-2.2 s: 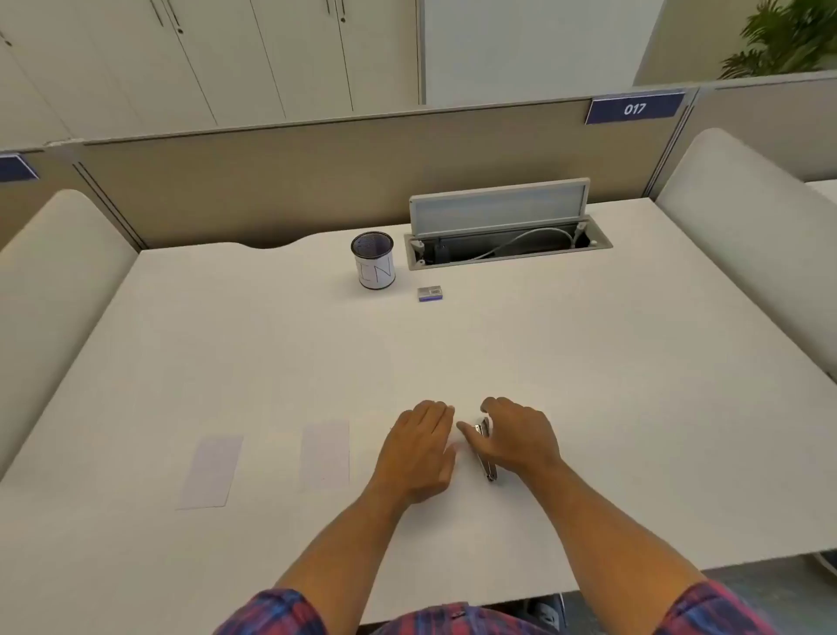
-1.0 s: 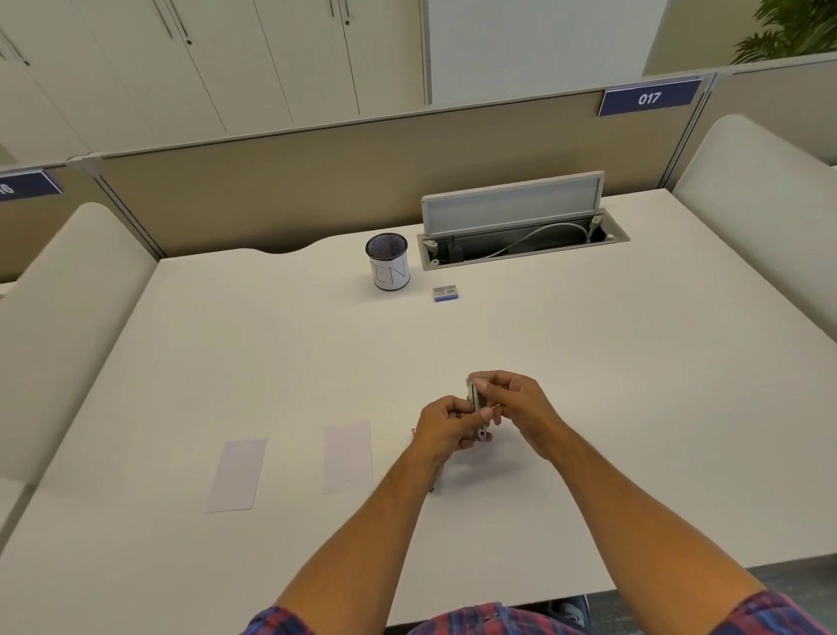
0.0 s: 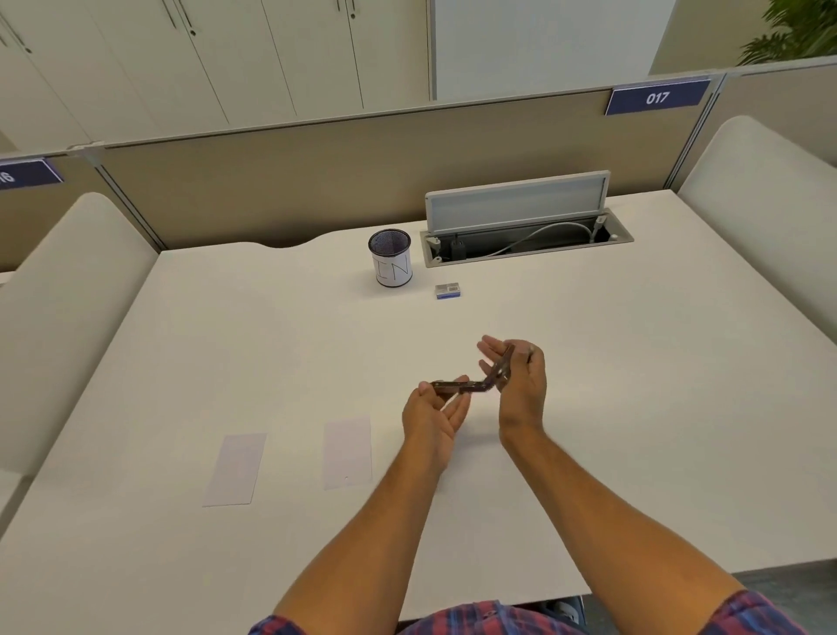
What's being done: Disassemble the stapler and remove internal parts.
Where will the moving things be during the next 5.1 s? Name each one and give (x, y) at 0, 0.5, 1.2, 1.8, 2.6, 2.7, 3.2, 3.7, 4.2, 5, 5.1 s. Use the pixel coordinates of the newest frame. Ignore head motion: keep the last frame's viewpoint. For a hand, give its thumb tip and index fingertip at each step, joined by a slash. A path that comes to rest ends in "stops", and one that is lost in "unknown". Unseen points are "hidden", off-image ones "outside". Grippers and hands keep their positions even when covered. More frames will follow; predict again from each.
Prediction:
grey metal stapler: (481, 382) (467, 380) (494, 384) (489, 398) (486, 398) (485, 397) (476, 391) (471, 399) stops
left hand: (427, 390)/(439, 389) (412, 387)/(427, 375) (466, 401)/(505, 367) (472, 388)/(460, 393) (480, 392)/(472, 393) (479, 394)/(470, 393) (476, 398)/(484, 390) (474, 400)/(488, 395) (472, 396)/(482, 399) (474, 381)/(486, 395) (477, 380)/(483, 385)
right hand: (521, 344)/(502, 345) (519, 365)/(498, 374) (508, 366)/(483, 374) (527, 357)/(507, 367) (504, 350)/(492, 360) (494, 353)/(486, 359) (505, 343)/(486, 345) (491, 350)/(483, 354) (496, 351)/(483, 360) (493, 350)/(476, 363) (492, 349)/(477, 365)

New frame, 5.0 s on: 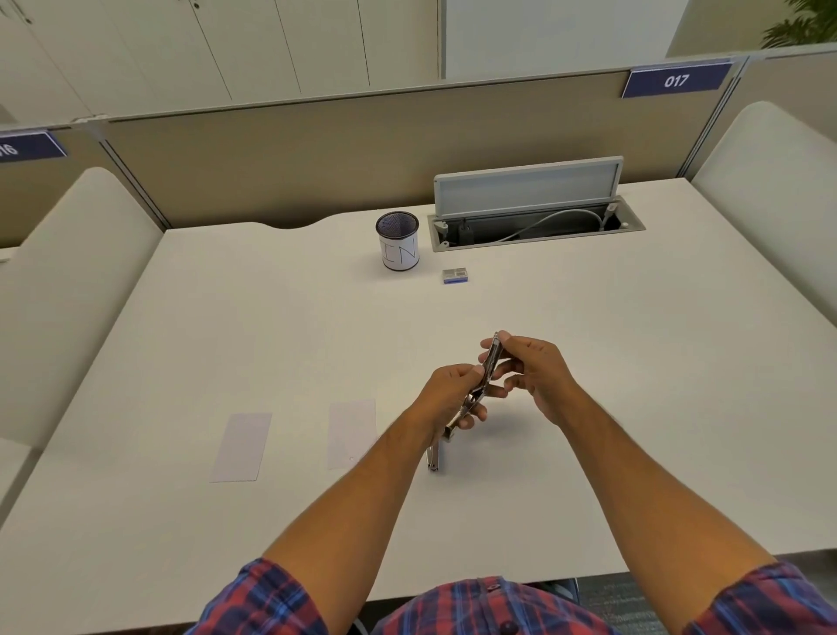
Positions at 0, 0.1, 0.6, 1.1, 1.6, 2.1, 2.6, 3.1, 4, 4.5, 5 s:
grey metal stapler: (479, 388) (479, 388) (490, 368) (492, 364) (500, 399) (485, 372) (489, 380) (494, 367) (462, 367) (463, 368) (450, 369)
left hand: (481, 365)/(492, 380) (484, 364)/(490, 370) (486, 356)/(496, 338) (488, 362)/(501, 335) (490, 374)/(497, 360) (478, 371)/(485, 363) (470, 375)/(476, 372) (466, 373)/(471, 376) (431, 373)/(445, 367) (440, 376)/(442, 367) (459, 389)/(460, 389)
right hand: (501, 334)/(483, 347) (501, 333)/(484, 349) (502, 331)/(486, 348) (508, 335)/(491, 350) (498, 327)/(484, 343) (500, 317)/(484, 331) (510, 392)/(504, 381) (513, 373)/(511, 362) (493, 373)/(488, 361) (499, 368)/(497, 369) (487, 386)/(483, 382)

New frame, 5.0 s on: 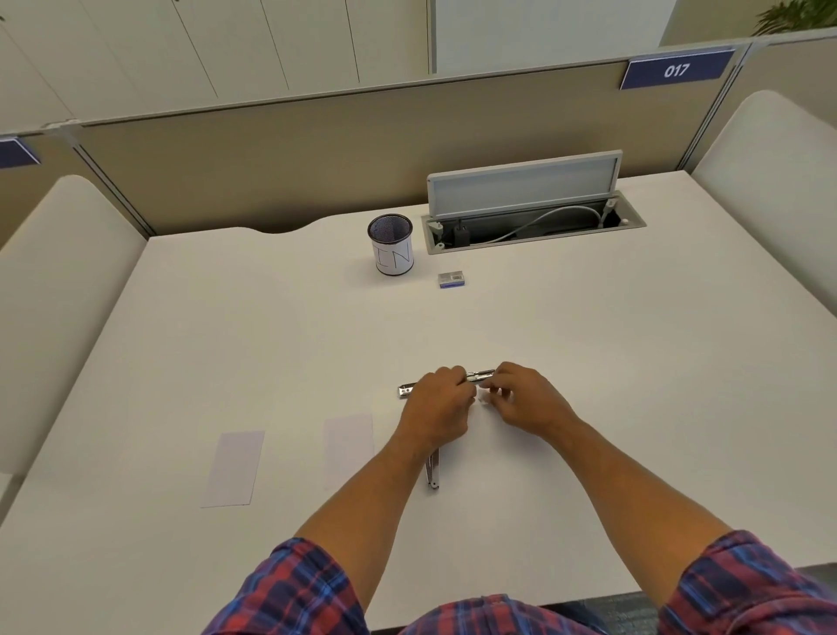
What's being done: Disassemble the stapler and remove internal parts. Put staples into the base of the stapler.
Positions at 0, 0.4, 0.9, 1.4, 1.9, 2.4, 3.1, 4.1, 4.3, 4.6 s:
small clump of staples: (480, 398) (486, 398) (494, 398) (501, 398) (498, 398) (461, 304) (398, 221) hidden hidden hidden
left hand: (459, 401)/(460, 401) (467, 396)/(473, 401) (481, 398)/(479, 404) (476, 403)/(478, 405) (477, 404)/(479, 395) (436, 291)/(429, 296) (370, 214)/(371, 221) (448, 279)/(440, 261) (447, 287)/(445, 269) (444, 289)/(447, 275)
right hand: (487, 397)/(483, 392) (490, 395)/(482, 398) (501, 393)/(499, 397) (505, 396)/(502, 398) (504, 398)/(502, 399) (467, 304)/(466, 306) (402, 219)/(402, 223) (472, 277)/(475, 264) (465, 289)/(462, 271) (464, 291)/(464, 273)

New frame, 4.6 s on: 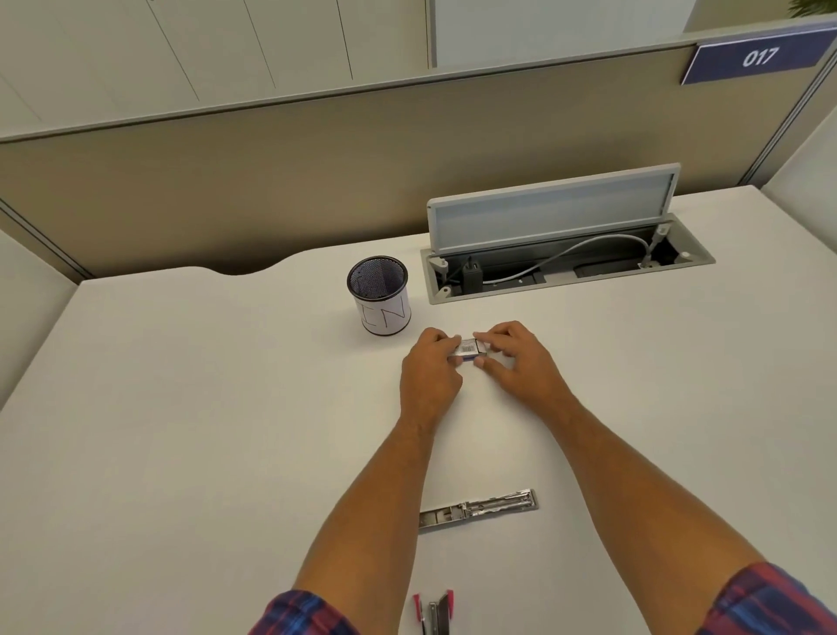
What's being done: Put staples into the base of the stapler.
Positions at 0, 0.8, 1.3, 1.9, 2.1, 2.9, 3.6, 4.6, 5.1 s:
small blue and white staple box: (467, 350) (468, 353) (467, 352) (468, 354) (468, 353) (473, 354) (471, 353) (465, 327) (466, 321)
right hand: (479, 360)/(477, 334) (501, 352)/(486, 339) (500, 352)/(488, 344) (488, 351)/(492, 356) (487, 355)/(491, 355) (504, 349)/(510, 350) (496, 355)/(499, 354) (489, 348)/(485, 321) (499, 339)/(501, 314)

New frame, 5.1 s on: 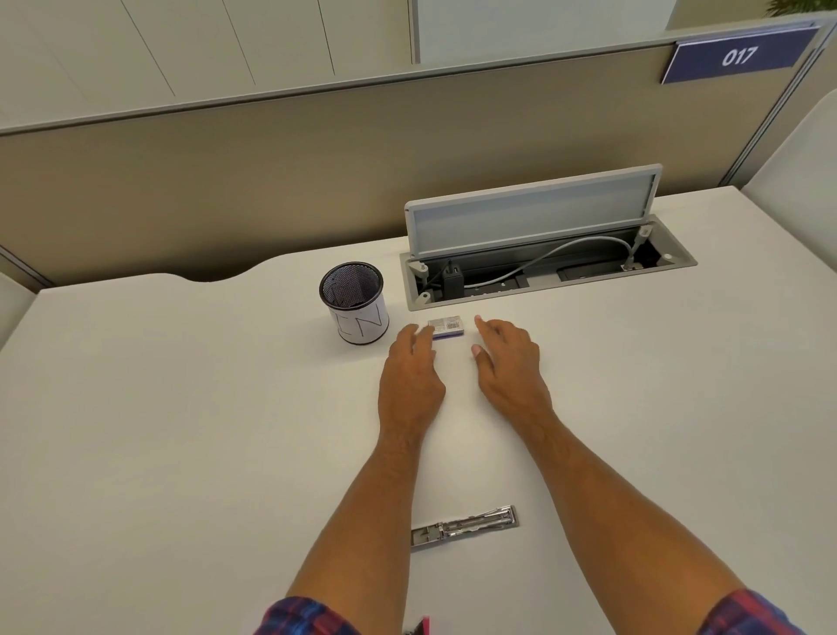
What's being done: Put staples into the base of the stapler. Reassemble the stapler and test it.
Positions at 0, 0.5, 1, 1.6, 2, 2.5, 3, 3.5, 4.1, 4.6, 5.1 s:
left hand: (426, 358)/(426, 331) (435, 394)/(435, 379) (449, 548)/(426, 495) (420, 530)/(423, 528) (425, 545)/(432, 515) (411, 563)/(426, 546) (429, 565)/(442, 552) (430, 569)/(443, 554) (428, 565)/(446, 542) (421, 555)/(445, 534) (425, 550)/(440, 529)
right hand: (479, 346)/(482, 321) (488, 394)/(491, 374) (520, 449)/(514, 442) (483, 512)/(488, 499) (493, 536)/(496, 517) (488, 564)/(495, 545) (484, 565)/(479, 548) (478, 572)/(466, 558) (480, 560)/(464, 542) stops

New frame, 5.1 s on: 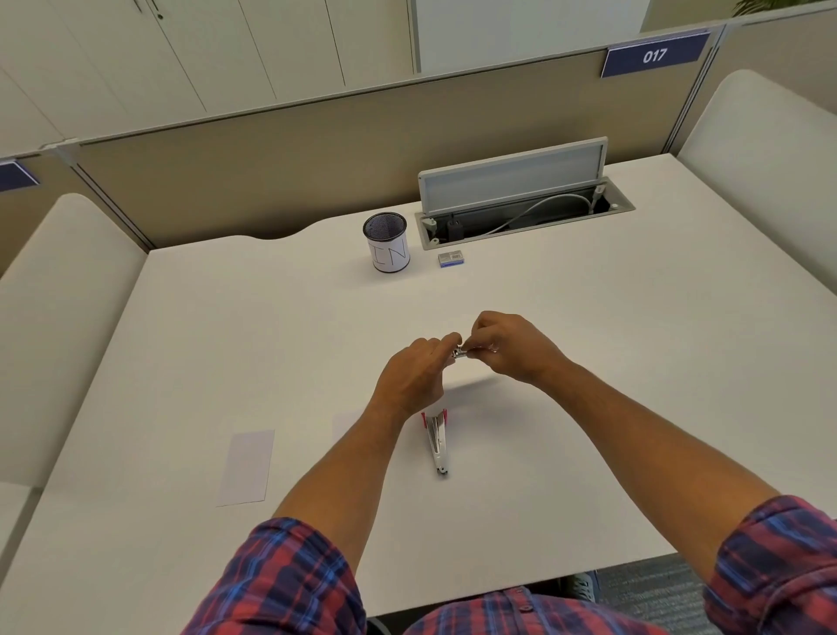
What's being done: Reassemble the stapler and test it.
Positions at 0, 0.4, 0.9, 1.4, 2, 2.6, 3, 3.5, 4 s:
grey metal stapler: (459, 351) (466, 352) (484, 348) (491, 351) (468, 372) (487, 396) (496, 403) (496, 402) (490, 392)
left hand: (443, 363)/(451, 342) (442, 363)/(450, 344) (442, 369)/(468, 342) (454, 372)/(479, 347) (469, 344)/(442, 335) (496, 402)/(491, 392) (507, 408)/(503, 404) (506, 406)/(503, 405) (457, 370)/(454, 381)
right hand: (472, 356)/(466, 350) (496, 359)/(494, 355) (503, 358)/(496, 342) (507, 358)/(501, 346) (491, 351)/(492, 351) (469, 364)/(489, 387) (473, 378)/(500, 394) (473, 375)/(495, 393) (466, 352)/(481, 365)

